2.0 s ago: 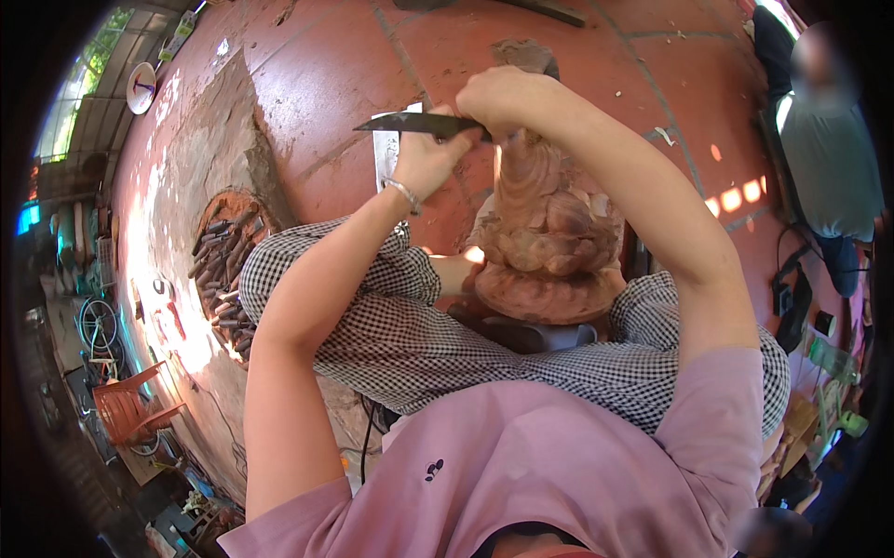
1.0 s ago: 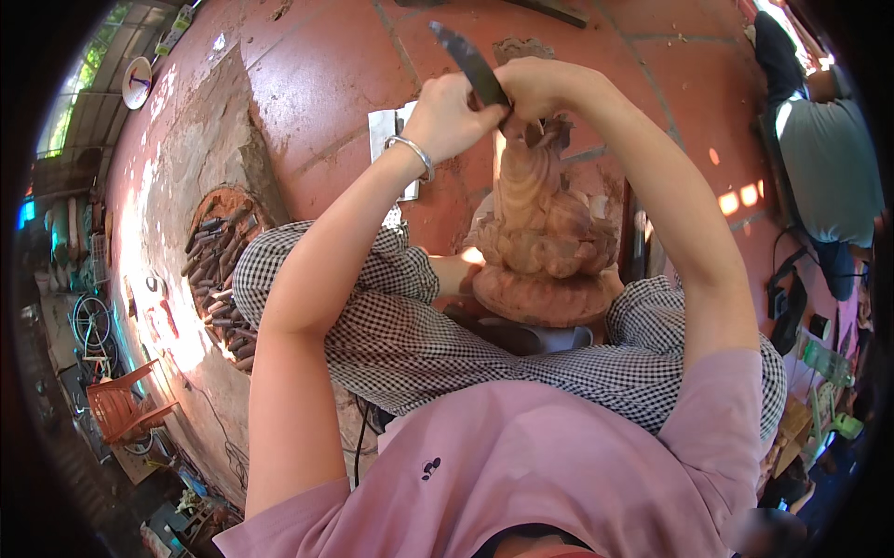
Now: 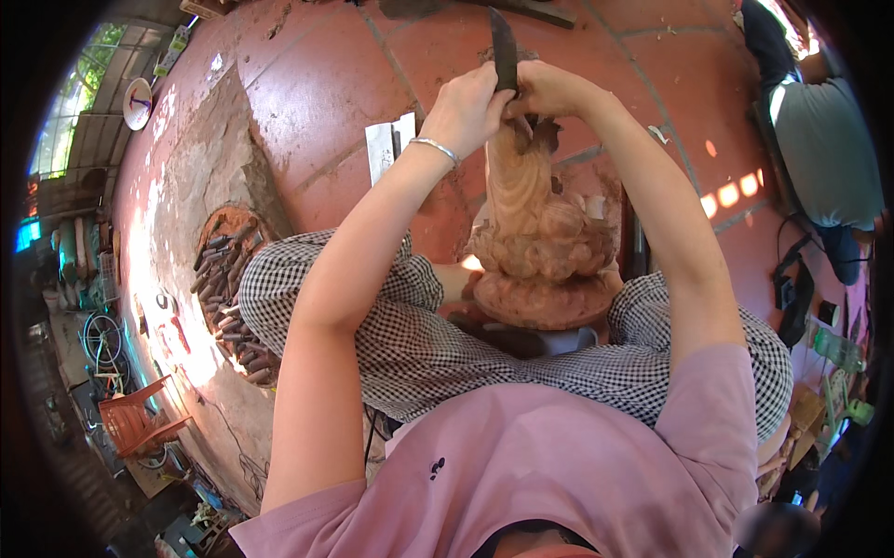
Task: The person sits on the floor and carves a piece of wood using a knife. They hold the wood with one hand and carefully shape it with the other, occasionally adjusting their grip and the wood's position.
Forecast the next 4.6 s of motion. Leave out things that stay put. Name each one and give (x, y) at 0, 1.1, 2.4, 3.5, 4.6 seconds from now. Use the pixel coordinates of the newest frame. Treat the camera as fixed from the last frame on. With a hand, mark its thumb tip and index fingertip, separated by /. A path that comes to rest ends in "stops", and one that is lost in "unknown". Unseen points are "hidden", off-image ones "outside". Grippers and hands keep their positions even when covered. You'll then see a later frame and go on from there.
long dark-bladed carving knife: (504, 59) (444, 67) (447, 42) (459, 60) (450, 61)
left hand: (509, 92)/(502, 76) (485, 96)/(471, 88) (470, 74)/(465, 78) (492, 104)/(474, 106) (490, 98)/(482, 90)
right hand: (506, 122)/(498, 102) (495, 118)/(488, 106) (478, 96)/(473, 88) (502, 122)/(509, 114) (492, 114)/(492, 107)

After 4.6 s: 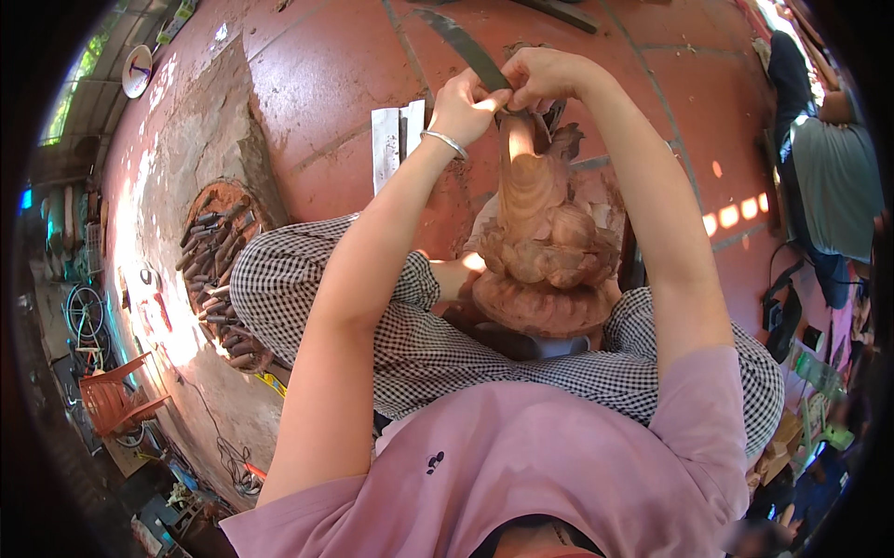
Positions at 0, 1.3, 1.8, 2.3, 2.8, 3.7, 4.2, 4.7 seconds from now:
long dark-bladed carving knife: (472, 53) (468, 69) (458, 56) (502, 49) (595, 61) (681, 191) (659, 260) (668, 267)
left hand: (508, 96)/(500, 87) (501, 112)/(500, 103) (498, 93)/(493, 82) (496, 92)/(484, 86) (547, 183)/(491, 133) (570, 202)/(504, 138) (592, 317)/(601, 260) (596, 327)/(601, 252)
right hand: (510, 113)/(509, 106) (517, 121)/(507, 103) (504, 110)/(500, 96) (512, 89)/(509, 82) (573, 78)/(575, 78) (631, 184)/(634, 188) (605, 237)/(603, 233) (604, 242)/(604, 237)

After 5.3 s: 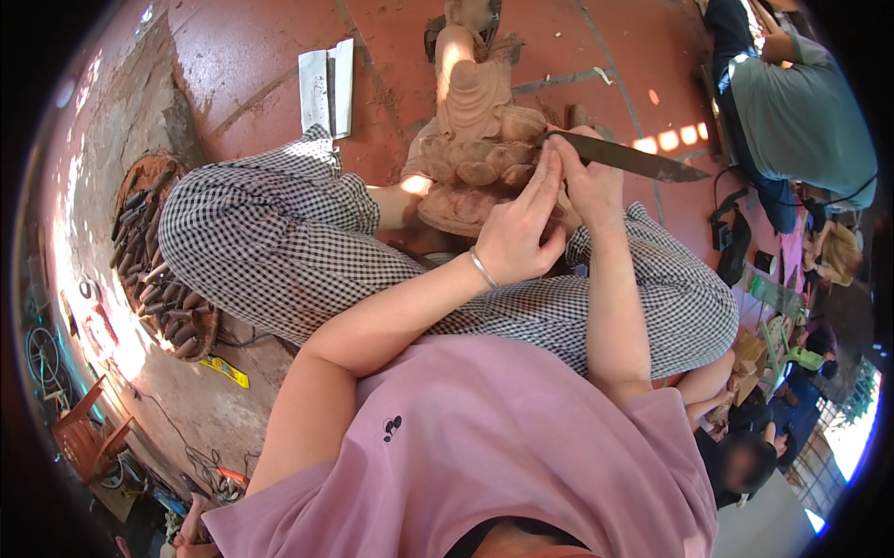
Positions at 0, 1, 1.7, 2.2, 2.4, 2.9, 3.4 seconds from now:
long dark-bladed carving knife: (622, 158) (617, 148) (615, 135) (613, 141) (610, 130) (616, 130) (616, 152)
left hand: (554, 231)/(548, 148) (556, 233)/(551, 145) (560, 234)/(577, 151) (556, 229)/(573, 149) (555, 224)/(576, 149) (554, 221)/(572, 151) (549, 221)/(554, 154)
right hand: (553, 139)/(556, 139) (553, 132)/(555, 132) (562, 130)/(567, 128) (563, 129)/(552, 120) (559, 129)/(550, 121) (561, 131)/(552, 127) (550, 134)/(548, 134)

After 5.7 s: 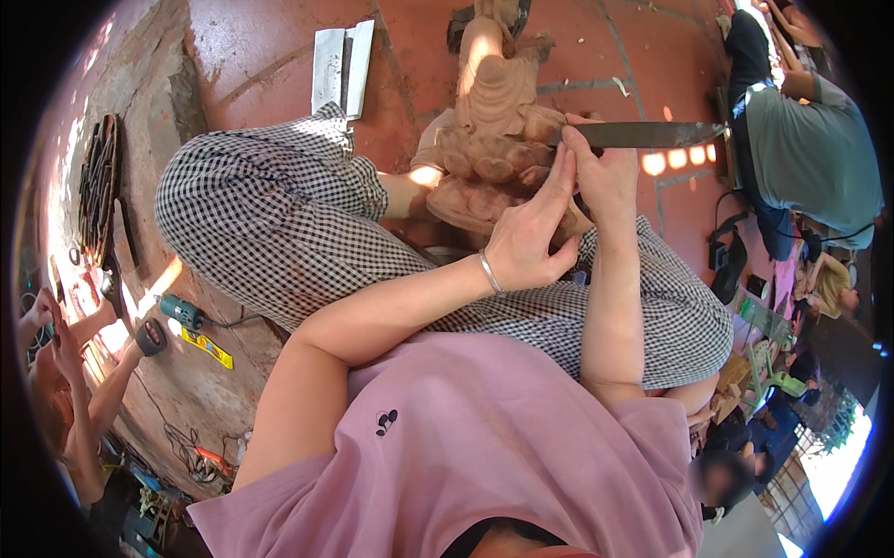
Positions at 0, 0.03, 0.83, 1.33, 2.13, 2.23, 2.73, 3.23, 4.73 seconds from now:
long dark-bladed carving knife: (637, 135) (640, 136) (651, 157) (628, 161) (634, 167) (618, 166) (637, 141) (654, 160) (634, 170)
left hand: (572, 242)/(564, 151) (571, 243)/(564, 152) (571, 241)/(581, 159) (558, 231)/(554, 152) (561, 241)/(558, 158) (560, 244)/(554, 163) (570, 244)/(570, 155) (568, 253)/(588, 221) (561, 254)/(575, 241)
right hand: (568, 128)/(572, 120) (567, 129)/(573, 119) (587, 130)/(582, 125) (556, 135)/(567, 131) (558, 140)/(568, 135) (551, 138)/(563, 132) (565, 131)/(574, 127) (597, 130)/(590, 132) (565, 140)/(571, 134)

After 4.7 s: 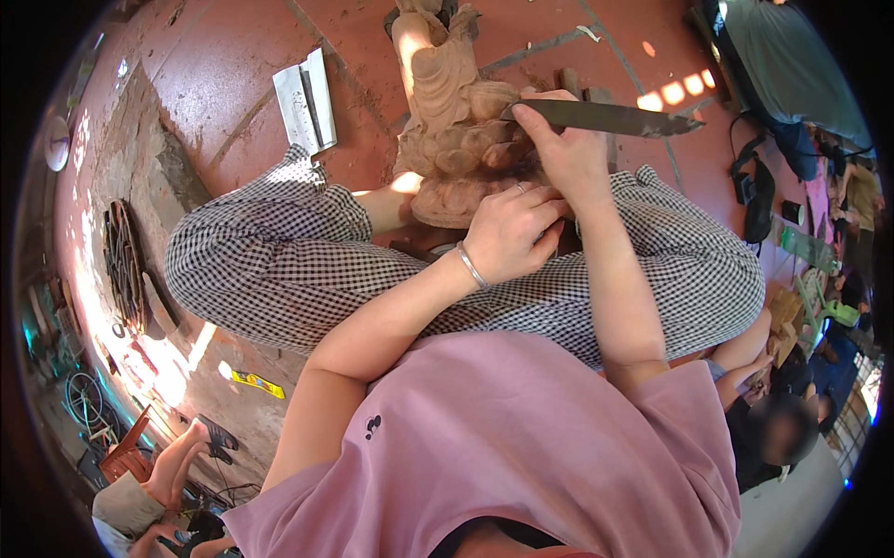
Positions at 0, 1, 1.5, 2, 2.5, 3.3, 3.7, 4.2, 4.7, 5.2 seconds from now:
long dark-bladed carving knife: (606, 119) (594, 109) (609, 107) (600, 105) (618, 102) (605, 104) (604, 106) (600, 107) (607, 110) (613, 109)
right hand: (520, 109)/(528, 100) (519, 109)/(532, 101) (536, 102)/(537, 102) (522, 102)/(539, 99) (540, 99)/(542, 99) (528, 104)/(537, 97) (521, 103)/(537, 98) (525, 101)/(533, 100) stops

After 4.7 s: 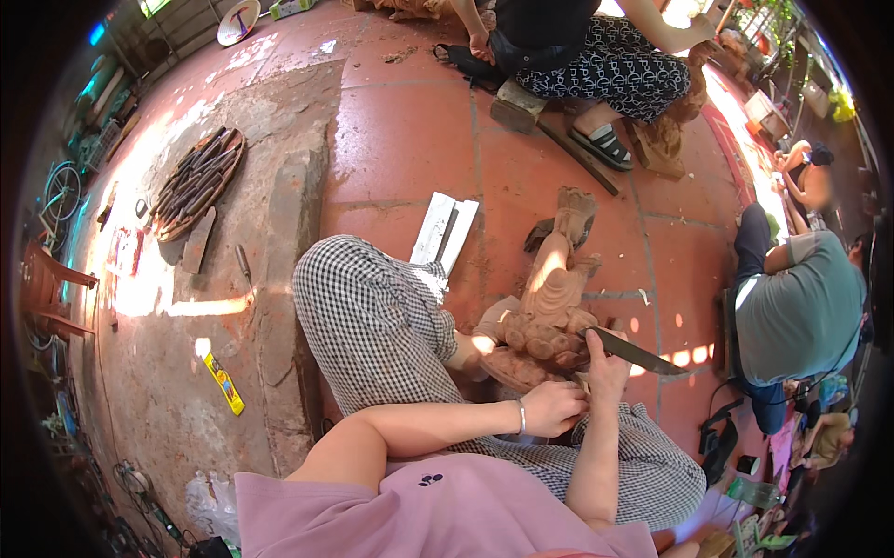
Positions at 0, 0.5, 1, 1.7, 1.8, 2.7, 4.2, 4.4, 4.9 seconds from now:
long dark-bladed carving knife: (637, 356) (641, 356) (627, 351) (613, 342) (617, 346) (684, 321) hidden hidden hidden
left hand: (573, 419)/(585, 411) (572, 420)/(584, 411) (567, 417)/(576, 409) (561, 412)/(571, 406) (562, 414)/(571, 407) (622, 370)/(607, 366) (577, 193)/(562, 192) (568, 183)/(555, 186) (547, 173)/(536, 178)
right hand: (593, 334)/(600, 330) (595, 335)/(597, 333) (588, 332)/(593, 331) (577, 329)/(584, 329) (581, 329)/(584, 330) (653, 305)/(649, 307) (580, 251)/(580, 257) stops

